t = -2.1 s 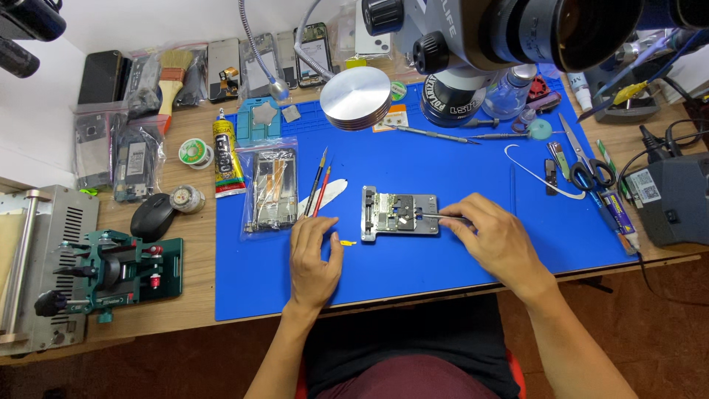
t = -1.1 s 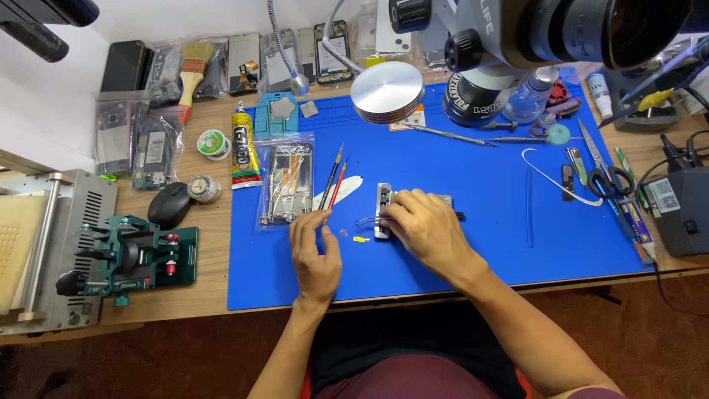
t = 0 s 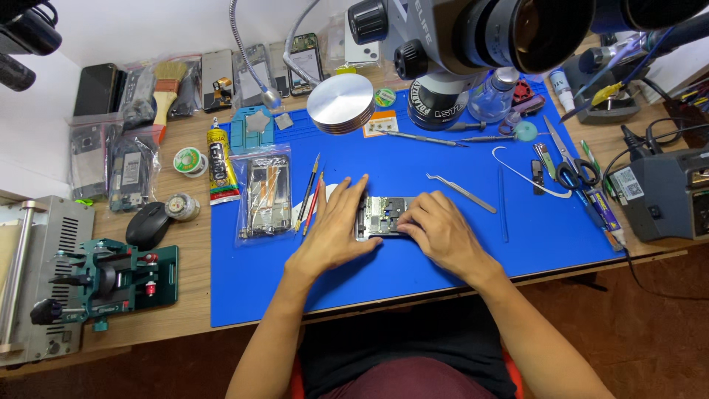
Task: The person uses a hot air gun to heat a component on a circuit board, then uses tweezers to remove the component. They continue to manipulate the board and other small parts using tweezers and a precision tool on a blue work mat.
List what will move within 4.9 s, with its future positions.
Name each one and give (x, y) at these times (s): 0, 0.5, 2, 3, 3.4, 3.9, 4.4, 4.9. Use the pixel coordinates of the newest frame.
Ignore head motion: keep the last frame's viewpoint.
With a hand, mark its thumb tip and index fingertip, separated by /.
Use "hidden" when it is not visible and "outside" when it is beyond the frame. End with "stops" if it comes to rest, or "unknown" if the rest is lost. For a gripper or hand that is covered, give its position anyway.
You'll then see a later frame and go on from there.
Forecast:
grey metal circuit board holder: (393, 217) (389, 226) (392, 226) (388, 225) stops
phone circuit board: (387, 214) (380, 225) (380, 225) (380, 225) (380, 225) (378, 226) (378, 223) (388, 225)
left hand: (379, 245)/(368, 175) (374, 266)/(357, 194) (385, 247)/(372, 201) (377, 257)/(353, 196) (376, 256)/(348, 202) (368, 252)/(346, 203) (365, 248)/(346, 202) (362, 244)/(347, 204)
right hand: (398, 224)/(404, 223) (439, 186)/(446, 188) (432, 213)/(432, 210) (416, 226)/(426, 201) (417, 225)/(426, 206) (386, 252)/(381, 193) (384, 245)/(375, 181) (412, 214)/(413, 188)

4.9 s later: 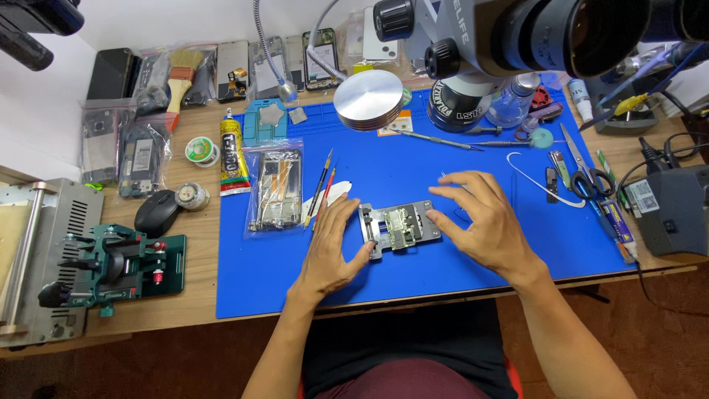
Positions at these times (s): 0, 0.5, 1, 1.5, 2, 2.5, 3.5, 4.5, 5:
curved metal tweezers: (474, 190) (473, 188) (453, 214) (443, 211) (444, 209) (443, 204) (437, 228) (432, 202) (419, 199)
left hand: (374, 243)/(361, 202) (374, 241)/(363, 206) (372, 239)/(362, 205) (371, 238)/(360, 206) (370, 239)/(360, 205) (369, 238)/(360, 205) (349, 225)/(349, 203) (358, 232)/(353, 205) (356, 231)/(352, 205)
right hand: (429, 216)/(431, 189) (473, 191)/(482, 185) (450, 209)/(448, 210) (438, 210)/(436, 214) (441, 207)/(439, 211) (439, 203)/(438, 206) (441, 227)/(441, 223) (434, 203)/(437, 198) (420, 196)/(424, 197)

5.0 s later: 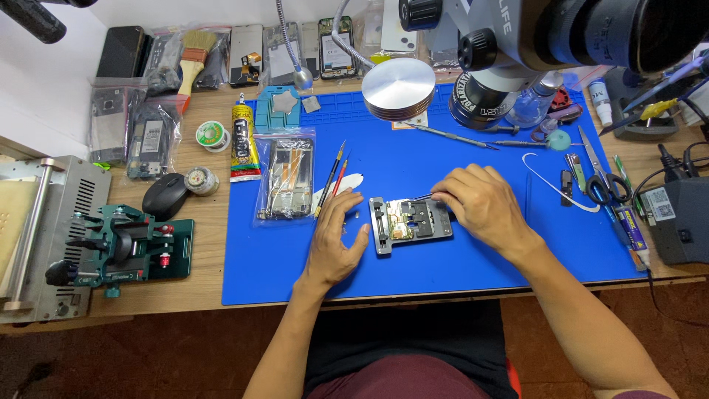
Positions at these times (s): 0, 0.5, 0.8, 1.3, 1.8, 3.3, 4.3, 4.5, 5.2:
curved metal tweezers: (433, 196) (431, 197) (430, 196) (429, 198) (463, 220) (464, 217) (468, 217) (464, 212) (459, 209)
left hand: (368, 226)/(364, 199) (367, 225)/(364, 198) (367, 225)/(365, 199) (370, 228)/(369, 203) (380, 236)/(374, 202) (398, 257)/(378, 196) (396, 245)/(392, 184) (399, 246)/(392, 182) (408, 242)/(405, 179)
right hand: (434, 193)/(438, 194) (429, 194)/(433, 195) (428, 194)/(433, 194) (429, 196)/(434, 195) (459, 217)/(458, 208) (448, 232)/(454, 197) (460, 225)/(456, 205) (464, 215)/(457, 204) (460, 213)/(452, 204)

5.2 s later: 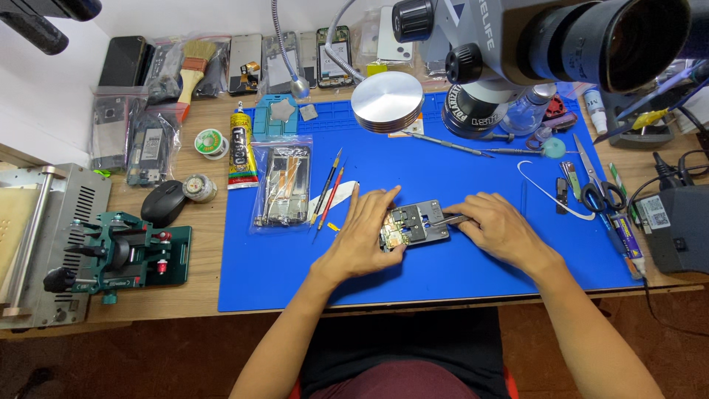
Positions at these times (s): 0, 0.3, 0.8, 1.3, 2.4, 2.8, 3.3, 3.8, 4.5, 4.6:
grey metal circuit board holder: (411, 225) (412, 225) (411, 224) (410, 226) (409, 226) (401, 224) (406, 226) (413, 242) stops
phone circuit board: (399, 227) (400, 227) (399, 227) (399, 228) (398, 227) (392, 226) (401, 230) (421, 249) stops
curved metal tweezers: (454, 218) (454, 216) (455, 217) (455, 217) (451, 219) (441, 203) (446, 195) (421, 205) (448, 261) (447, 255)
left hand: (403, 251)/(400, 189) (405, 250)/(402, 189) (406, 248)/(404, 191) (404, 248)/(402, 188) (390, 268)/(386, 198) (388, 270)/(375, 205) (401, 276)/(376, 212) (430, 286)/(415, 256) (379, 215)/(386, 205) (380, 213)/(383, 204)
right hand: (455, 222)/(447, 214) (454, 219)/(448, 214) (454, 219)/(449, 215) (451, 223)/(446, 213) (454, 221)/(449, 214) (443, 203)/(436, 196) (448, 194)/(443, 186) (421, 209)/(409, 203) (422, 293)/(448, 236) (422, 289)/(445, 230)

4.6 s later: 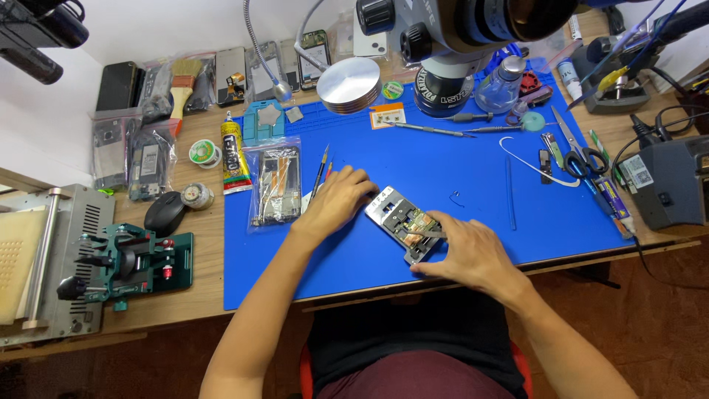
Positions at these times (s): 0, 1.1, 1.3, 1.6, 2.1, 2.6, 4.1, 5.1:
grey metal circuit board holder: (405, 225) (382, 213) (383, 212) (385, 215) (382, 223) stops
phone circuit board: (413, 228) (386, 208) (386, 207) (390, 209) (384, 218) stops
curved metal tweezers: (435, 234) (442, 222) (454, 187) (432, 181) stops
silver precision knife: (430, 130) (430, 130) (430, 130) (430, 130) (461, 164) (476, 232) (439, 275) (439, 275)
left hand: (370, 202)/(372, 193) (352, 242)/(345, 238) (362, 249)/(344, 221) (371, 250)/(353, 211) stops
right hand: (415, 269)/(432, 211) (433, 220)/(429, 216) (455, 197)/(451, 185) (442, 149)/(436, 137) (454, 172)/(451, 154) (435, 220)/(441, 217) (406, 248)/(410, 249) (405, 249)/(410, 249)

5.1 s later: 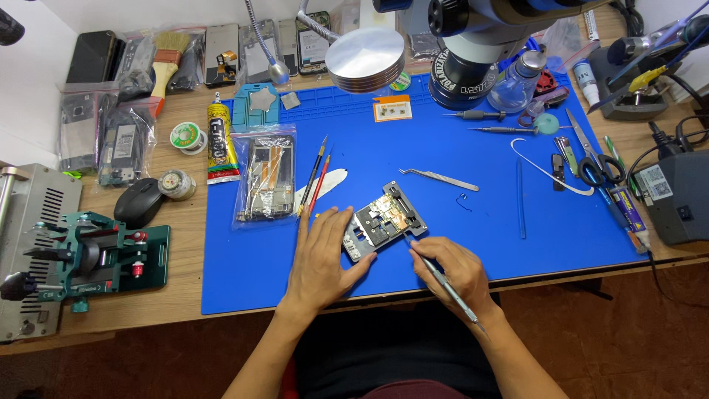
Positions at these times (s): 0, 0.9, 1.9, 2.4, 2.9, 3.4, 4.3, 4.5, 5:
grey metal circuit board holder: (382, 222) (382, 222) (382, 222) (382, 222) (382, 221) (382, 222) (394, 213) stops
silver precision knife: (445, 283) (446, 283) (450, 284) (451, 285) (449, 283) (449, 280) (481, 256) (483, 256) (470, 264)
left hand: (375, 254)/(352, 209) (374, 254)/(352, 209) (374, 255)/(352, 208) (374, 255)/(352, 208) (373, 255)/(351, 208) (374, 255)/(352, 208) (407, 225)/(398, 223) (402, 224)/(396, 222) (397, 219)/(390, 220)
right hand: (409, 252)/(413, 252) (408, 253)/(414, 254) (413, 251)/(415, 252) (412, 251)/(415, 252) (414, 250)/(415, 250) (415, 247)/(414, 248) (441, 225)/(442, 219) (442, 227)/(443, 221) (433, 234)/(429, 226)

